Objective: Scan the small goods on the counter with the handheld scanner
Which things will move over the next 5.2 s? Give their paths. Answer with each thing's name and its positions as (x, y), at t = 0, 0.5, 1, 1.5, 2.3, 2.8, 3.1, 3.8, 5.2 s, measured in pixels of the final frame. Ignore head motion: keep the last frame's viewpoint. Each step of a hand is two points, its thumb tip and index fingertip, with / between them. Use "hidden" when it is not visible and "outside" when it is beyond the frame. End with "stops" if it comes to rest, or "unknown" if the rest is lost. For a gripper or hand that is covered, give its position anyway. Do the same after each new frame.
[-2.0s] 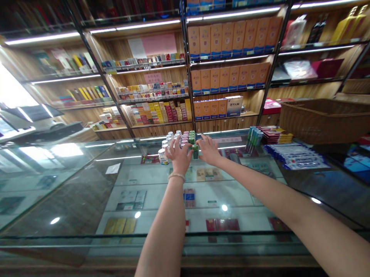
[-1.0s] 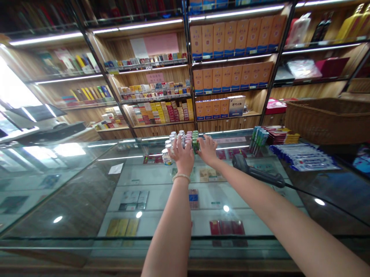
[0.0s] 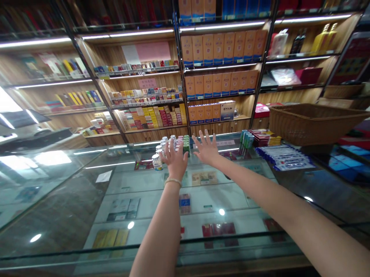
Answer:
green mint tin with blue lid: (245, 143) (245, 143) (245, 143) (245, 143) (245, 143) (245, 143) (245, 143) (246, 137) (229, 140)
left hand: (186, 153)/(183, 143) (201, 152)/(198, 140) (208, 152)/(205, 142) (211, 153)/(210, 144) (215, 147)/(213, 138) (249, 135)/(248, 124) (249, 138)/(249, 129) (250, 135)/(251, 134) (231, 136)/(232, 132)
right hand: (194, 153)/(193, 137) (214, 146)/(214, 135) (246, 146)/(246, 137) (256, 144)/(257, 135) (253, 139)/(252, 129) (254, 136)/(253, 126) (254, 136)/(251, 128) (255, 135)/(252, 134) (239, 135)/(237, 135)

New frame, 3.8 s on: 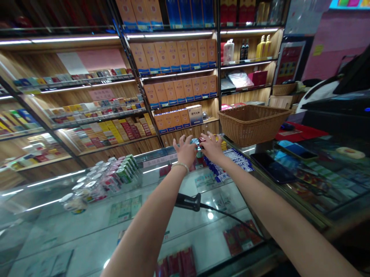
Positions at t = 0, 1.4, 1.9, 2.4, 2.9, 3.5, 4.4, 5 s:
green mint tin with blue lid: (199, 150) (178, 158) (178, 156) (174, 157) (169, 165) stops
left hand: (195, 150)/(197, 149) (166, 159)/(169, 154) (167, 171)/(165, 163) (162, 169)/(161, 166) (156, 174)/(156, 174) (156, 174)/(157, 173) (154, 182)/(153, 179) (151, 182)/(151, 179)
right hand: (202, 149)/(200, 148) (179, 154)/(180, 153) (181, 152)/(182, 154) (177, 153)/(181, 157) (175, 166)/(174, 156) (175, 166)/(173, 162) (172, 169)/(168, 164) (170, 212)/(176, 180)

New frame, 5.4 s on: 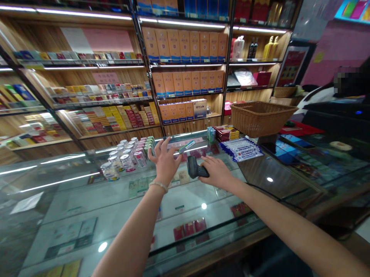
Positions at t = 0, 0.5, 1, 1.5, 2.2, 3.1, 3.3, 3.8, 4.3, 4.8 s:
black handheld barcode scanner: (203, 171) (222, 172) (218, 176) (217, 173) (200, 163) (200, 166) (200, 165) (203, 170) stops
green mint tin with blue lid: (186, 146) (199, 150) (201, 151) (198, 148) (178, 145) (182, 146) (182, 145) (183, 144) (182, 145) (180, 145)
left hand: (180, 154)/(179, 152) (191, 156)/(190, 155) (193, 157)/(192, 156) (190, 156)/(189, 154) (173, 152)/(171, 150) (176, 153)/(175, 151) (177, 153)/(176, 150) (178, 153)/(177, 150) (184, 152)/(180, 147) (182, 152)/(177, 151)
right hand: (200, 178)/(201, 168) (222, 182)/(220, 170) (219, 187)/(218, 178) (218, 182)/(217, 170) (199, 170)/(198, 160) (196, 173)/(197, 161) (196, 167)/(199, 158) (187, 139)/(188, 141) (185, 140)/(183, 135) (184, 141)/(178, 134)

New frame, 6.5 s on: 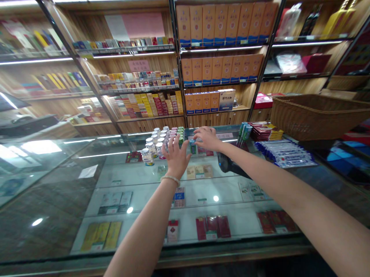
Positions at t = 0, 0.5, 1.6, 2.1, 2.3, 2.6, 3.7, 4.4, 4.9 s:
green mint tin with blue lid: (193, 147) (192, 146) (188, 135) (187, 134) (186, 134) (187, 134) stops
left hand: (188, 154)/(188, 142) (187, 154)/(186, 142) (190, 155)/(186, 140) (191, 155)/(187, 140) (191, 155)/(186, 140) (191, 155)/(186, 141) (191, 155)/(187, 140) (191, 154)/(189, 139) (196, 150)/(194, 136)
right hand: (194, 143)/(193, 141) (196, 149)/(192, 140) (191, 136)/(189, 130) (190, 135)/(187, 128) (189, 134)/(186, 127) (190, 134)/(187, 126) (189, 133)/(186, 125) (196, 133)/(192, 121) (227, 136)/(225, 127)

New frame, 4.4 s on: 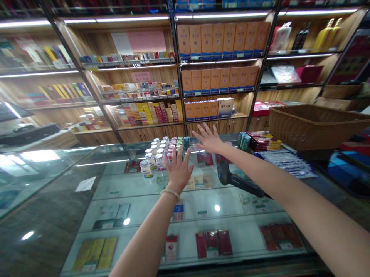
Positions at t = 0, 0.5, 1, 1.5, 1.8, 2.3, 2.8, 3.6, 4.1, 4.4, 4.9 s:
green mint tin with blue lid: (245, 142) (245, 142) (245, 142) (245, 142) (245, 142) (245, 142) (244, 135) (242, 136) (231, 144) (227, 144) (225, 149)
left hand: (192, 165)/(189, 150) (196, 162)/(194, 148) (201, 161)/(200, 149) (234, 137)/(230, 124) (244, 139)/(242, 125) (247, 143)/(246, 132) (248, 138)/(248, 137) (244, 131)/(245, 129) (233, 142)/(235, 139) (225, 147)/(224, 134) (218, 163)/(213, 152)
right hand: (196, 144)/(193, 132) (227, 148)/(224, 138) (253, 146)/(251, 136) (256, 138)/(255, 128) (252, 137)/(250, 126) (250, 142)/(247, 132) (251, 139)/(250, 137) (247, 132)/(246, 130) (236, 144)/(237, 142) (233, 141)/(236, 142) (235, 146)/(236, 148)

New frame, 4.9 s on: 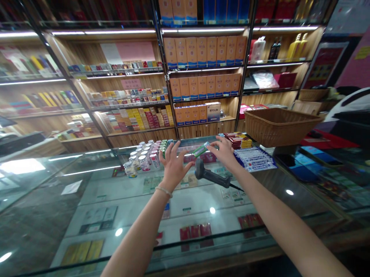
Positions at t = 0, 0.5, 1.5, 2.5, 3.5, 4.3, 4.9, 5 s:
black handheld barcode scanner: (212, 175) (212, 175) (212, 175) (212, 175) (206, 168) (201, 177) stops
green mint tin with blue lid: (201, 150) (199, 156) (200, 156) (192, 157) stops
left hand: (193, 162)/(188, 153) (194, 164)/(191, 159) (194, 163)/(192, 157) (185, 162)/(184, 159) stops
right hand: (207, 147)/(209, 149) (205, 150)/(208, 153) (208, 155)/(206, 152) (198, 173)/(206, 151) (207, 176)/(206, 167) (202, 188)/(203, 180) (202, 185)/(203, 173) (204, 183)/(203, 172)

